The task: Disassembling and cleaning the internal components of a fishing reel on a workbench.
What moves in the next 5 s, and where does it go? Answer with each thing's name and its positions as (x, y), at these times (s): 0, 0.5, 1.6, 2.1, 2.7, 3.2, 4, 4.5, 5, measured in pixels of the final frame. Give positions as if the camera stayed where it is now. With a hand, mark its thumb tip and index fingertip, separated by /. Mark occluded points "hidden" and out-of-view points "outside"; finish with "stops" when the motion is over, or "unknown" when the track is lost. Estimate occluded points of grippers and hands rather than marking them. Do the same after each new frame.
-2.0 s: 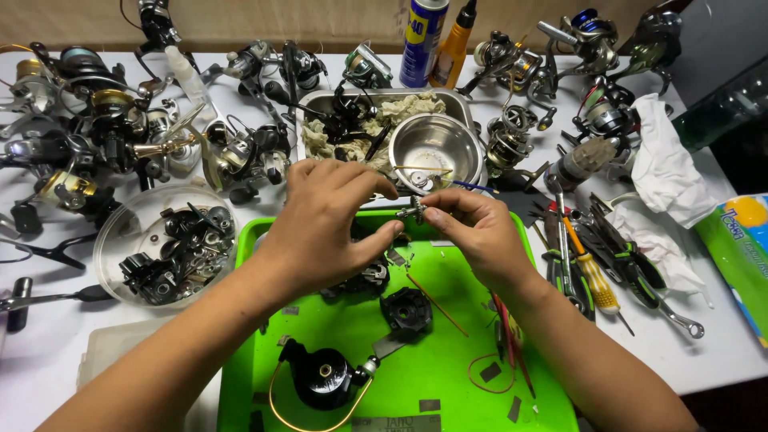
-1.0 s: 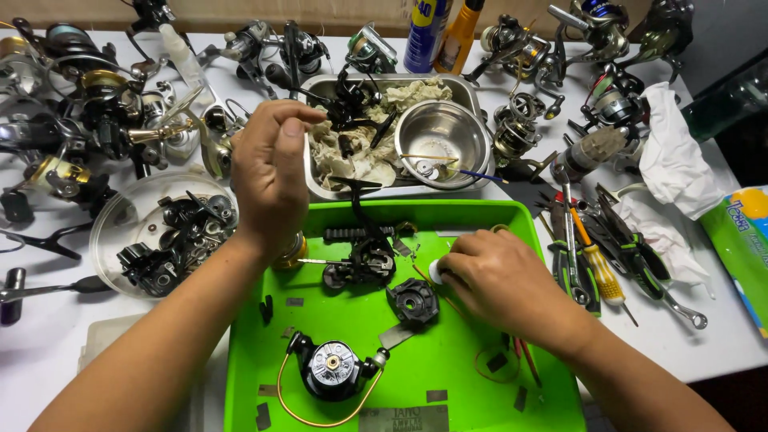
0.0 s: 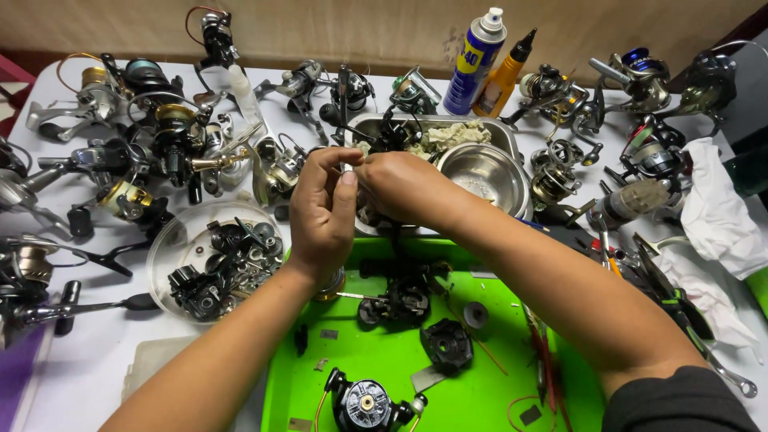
small metal drive gear with shaft: (475, 314) (475, 314) (475, 314) (475, 314) (474, 314) (511, 255) (516, 248) (510, 244) (477, 175)
crumpled stained tissue piece: hidden hidden hidden hidden hidden (399, 202) (386, 185) (408, 158) (436, 161)
left hand: (345, 171)/(358, 153) (356, 176)/(366, 160) (372, 189)/(377, 175) (391, 202)/(399, 179) (395, 201)/(410, 190) (419, 213)/(437, 201) (396, 199)/(364, 195) (394, 150)/(388, 156) (412, 144)/(421, 161)
right hand: (363, 192)/(369, 189) (367, 181)/(365, 183) (384, 178)/(377, 168) (464, 187)/(452, 188) (483, 321)/(486, 312) (526, 258)/(517, 247) (526, 253)/(524, 242) (522, 251)/(518, 238) (488, 183)/(484, 170)

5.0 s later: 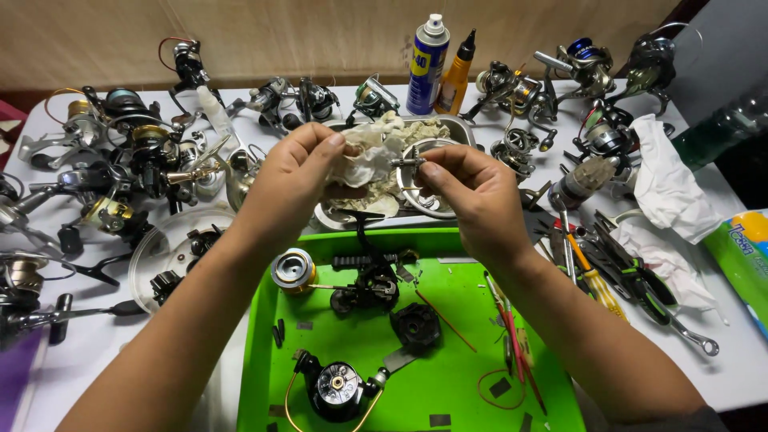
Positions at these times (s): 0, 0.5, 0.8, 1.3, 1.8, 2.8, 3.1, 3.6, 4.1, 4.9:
small metal drive gear with shaft: (414, 162) (406, 177) (406, 185) (401, 190) (398, 192) (401, 193) (419, 191) (402, 189) (402, 190) (398, 195)
crumpled stained tissue piece: (370, 151) (381, 174) (391, 183) (388, 184) (387, 187) (390, 178) (396, 181) (367, 149) hidden hidden
left hand: (344, 137)/(358, 152) (369, 190)/(373, 165) (381, 194)/(384, 171) (377, 197)/(383, 184) (379, 202)/(383, 189) (380, 200)/(384, 186) (374, 191)/(375, 169) (334, 170)/(341, 156) (374, 187)/(381, 163) (390, 212)/(389, 184)
right hand: (425, 168)/(423, 158) (416, 184)/(416, 173) (418, 194)/(416, 182) (409, 192)/(404, 187) (409, 196)/(405, 190) (408, 197)/(404, 204) (413, 197)/(416, 199) (413, 192)/(410, 188) (411, 194)/(405, 188) (411, 199)/(406, 190)

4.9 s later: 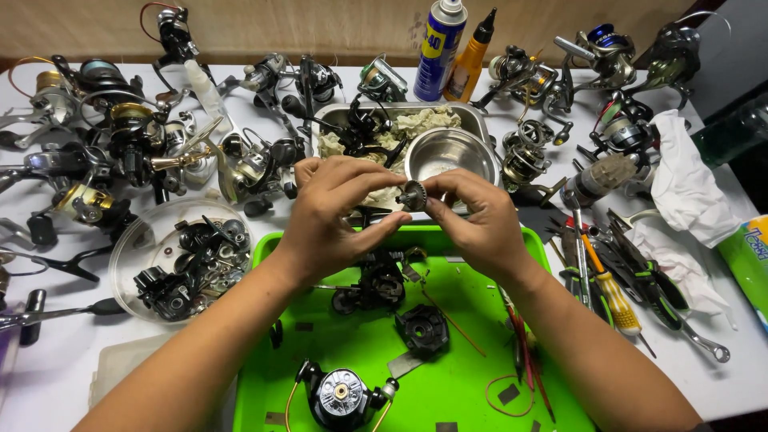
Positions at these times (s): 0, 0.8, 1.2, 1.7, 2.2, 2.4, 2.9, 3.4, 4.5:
small metal drive gear with shaft: (413, 196) (412, 207) (412, 208) (401, 196) (411, 167) (434, 151) (439, 151) (433, 150) (436, 161)
small blue-handled brush: hidden hidden hidden hidden hidden hidden hidden (489, 201) (505, 155)
left hand: (403, 213)/(403, 183) (412, 222)/(408, 189) (412, 223)/(411, 192) (400, 212)/(399, 179) (413, 191)/(412, 151) (437, 182)/(438, 137) (445, 163)/(443, 144) (437, 162)/(448, 144) (438, 167)/(435, 151)
right hand: (424, 198)/(418, 188) (417, 212)/(406, 208) (416, 214)/(408, 209) (434, 190)/(431, 168) (417, 175)/(420, 165) (445, 154)/(445, 148) (456, 175)/(458, 131) (488, 215)/(488, 187) (504, 154)/(498, 148)

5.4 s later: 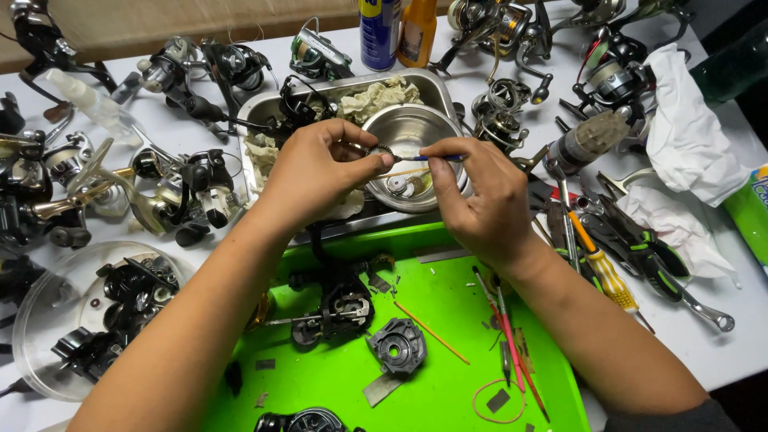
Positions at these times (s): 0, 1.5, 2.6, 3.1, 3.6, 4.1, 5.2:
left hand: (383, 159)/(375, 146) (385, 164)/(381, 144) (387, 166)/(379, 146) (380, 160)/(372, 130) (386, 163)/(379, 144) stops

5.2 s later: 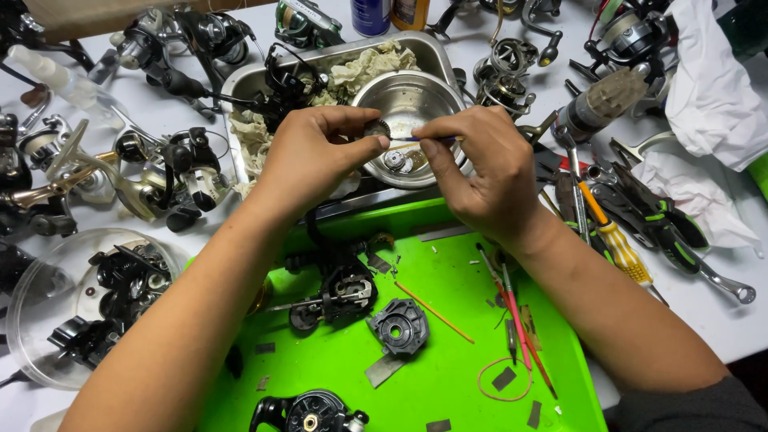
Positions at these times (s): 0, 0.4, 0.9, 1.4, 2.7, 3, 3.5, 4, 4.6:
small blue-handled brush: (422, 139) (418, 145) (419, 137) (418, 137) (440, 134) (444, 128) (405, 141) (410, 142) (418, 142)
left hand: (382, 142)/(377, 113) (381, 142)/(378, 114) (383, 145)/(378, 114) (383, 142)/(377, 116) (374, 131)/(372, 107) (371, 129)/(367, 107) (382, 138)/(374, 115) stops
right hand: (423, 136)/(419, 137) (414, 142)/(412, 141) (422, 135)/(417, 134) (419, 140)/(414, 137) (439, 128)/(439, 125) (442, 123)/(440, 122) (413, 144)/(409, 141) stops

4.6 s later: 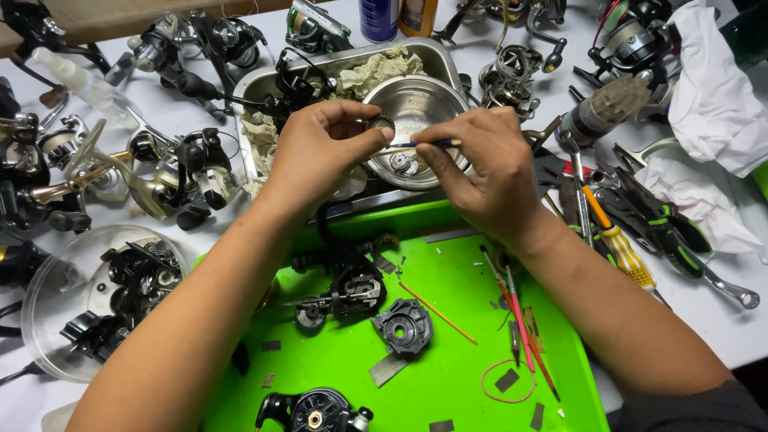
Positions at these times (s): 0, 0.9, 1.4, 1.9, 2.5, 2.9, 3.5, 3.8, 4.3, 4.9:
small blue-handled brush: (425, 144) (427, 137) (429, 136) (426, 140) (426, 141) (425, 140) (445, 137) (445, 138) (442, 124) (425, 143)
right hand: (418, 143)/(418, 137) (426, 140)/(420, 134) (430, 135)/(424, 131) (424, 140)/(422, 137) (421, 140)/(418, 136) (425, 139)/(423, 136) (441, 133)/(445, 132) (442, 136)/(444, 132) (445, 118)/(441, 119) (423, 142)/(421, 140)

